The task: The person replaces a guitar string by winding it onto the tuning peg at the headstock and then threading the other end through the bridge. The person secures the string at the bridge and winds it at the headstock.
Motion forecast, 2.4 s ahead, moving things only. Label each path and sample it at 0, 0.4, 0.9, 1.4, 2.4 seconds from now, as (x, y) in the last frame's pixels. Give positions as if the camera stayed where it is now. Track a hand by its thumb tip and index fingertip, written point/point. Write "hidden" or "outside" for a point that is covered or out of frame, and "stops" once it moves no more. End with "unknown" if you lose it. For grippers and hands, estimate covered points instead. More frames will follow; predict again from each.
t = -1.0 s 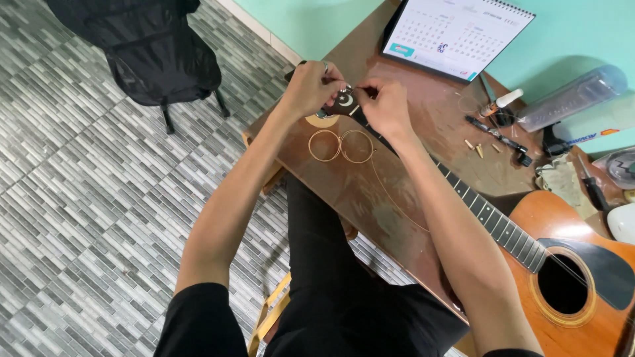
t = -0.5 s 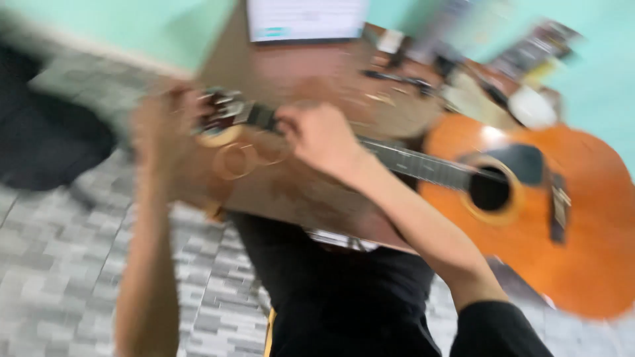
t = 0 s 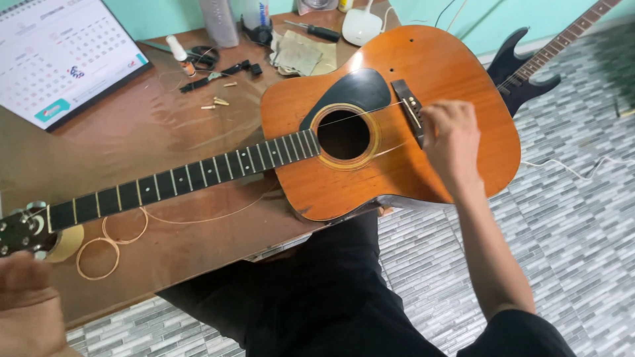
right hand: (424, 113)/(421, 115) (416, 104)/(414, 103) (417, 105)/(427, 110) (424, 108)/(433, 102) (415, 105)/(425, 96)

